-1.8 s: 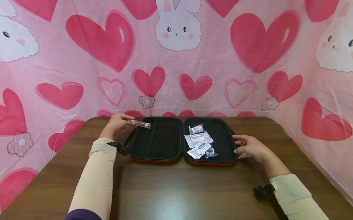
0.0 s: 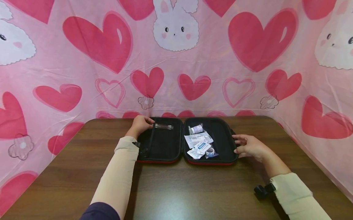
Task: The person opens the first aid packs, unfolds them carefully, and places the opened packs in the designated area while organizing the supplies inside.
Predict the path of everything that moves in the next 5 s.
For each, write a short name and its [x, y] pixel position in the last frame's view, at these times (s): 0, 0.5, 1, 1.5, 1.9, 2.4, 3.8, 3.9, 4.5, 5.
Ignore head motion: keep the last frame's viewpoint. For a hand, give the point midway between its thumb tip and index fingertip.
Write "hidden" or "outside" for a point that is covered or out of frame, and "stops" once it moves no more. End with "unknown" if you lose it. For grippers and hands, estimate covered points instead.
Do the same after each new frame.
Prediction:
large flat white dressing packet: [197, 139] [197, 139] [197, 139] [197, 139] [197, 139] [197, 139] [196, 134] [194, 132] [187, 131] [183, 132]
left hand: [152, 125] [154, 126] [151, 125] [157, 125] [165, 125] [176, 129] [189, 139] [188, 136] [177, 128] [173, 127]

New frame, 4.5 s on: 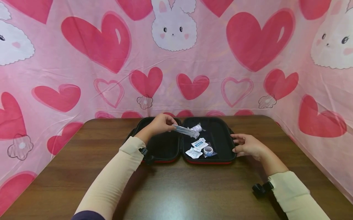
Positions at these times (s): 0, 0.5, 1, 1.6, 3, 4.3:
large flat white dressing packet: [186, 131] [182, 131] [167, 131] [149, 131] [138, 135] [150, 135]
left hand: [176, 128] [172, 127] [158, 125] [139, 126] [131, 128] [141, 131]

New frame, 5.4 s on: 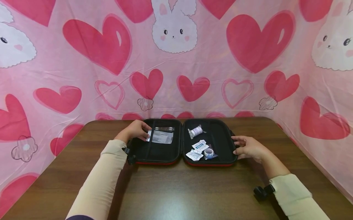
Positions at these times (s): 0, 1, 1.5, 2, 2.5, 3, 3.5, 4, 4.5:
left hand: [149, 135] [150, 133] [156, 130] [167, 132] [184, 141] [192, 152] [193, 157] [194, 152] [192, 145]

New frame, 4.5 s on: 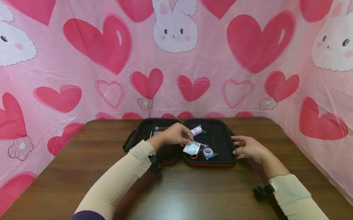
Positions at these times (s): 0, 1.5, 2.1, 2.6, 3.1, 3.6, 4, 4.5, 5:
small white square sachet: [191, 149] [169, 144] [150, 141] [140, 145] [141, 146] [148, 147] [149, 147] [154, 147] [157, 146]
left hand: [191, 144] [169, 139] [150, 137] [140, 140] [141, 142] [148, 143] [146, 146] [150, 145] [151, 144]

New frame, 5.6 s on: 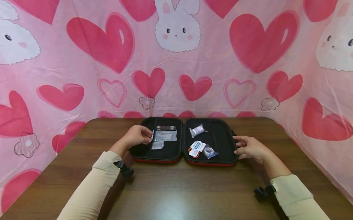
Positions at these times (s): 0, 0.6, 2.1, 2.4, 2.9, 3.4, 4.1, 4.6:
white wrapped adhesive bandage: [194, 152] [194, 152] [194, 152] [195, 153] [198, 153] [199, 152] [198, 146] [193, 144]
left hand: [151, 139] [159, 137] [192, 149] [194, 151] [197, 152] [199, 157] [197, 150] [188, 142]

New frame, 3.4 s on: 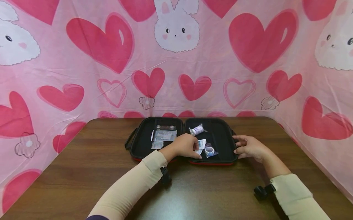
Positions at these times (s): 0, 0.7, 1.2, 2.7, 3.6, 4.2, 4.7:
white wrapped adhesive bandage: [199, 152] [198, 146] [193, 143] [154, 139] [137, 147] [146, 152] [155, 154]
left hand: [199, 156] [197, 150] [187, 141] [144, 136] [128, 143] [137, 148] [144, 151]

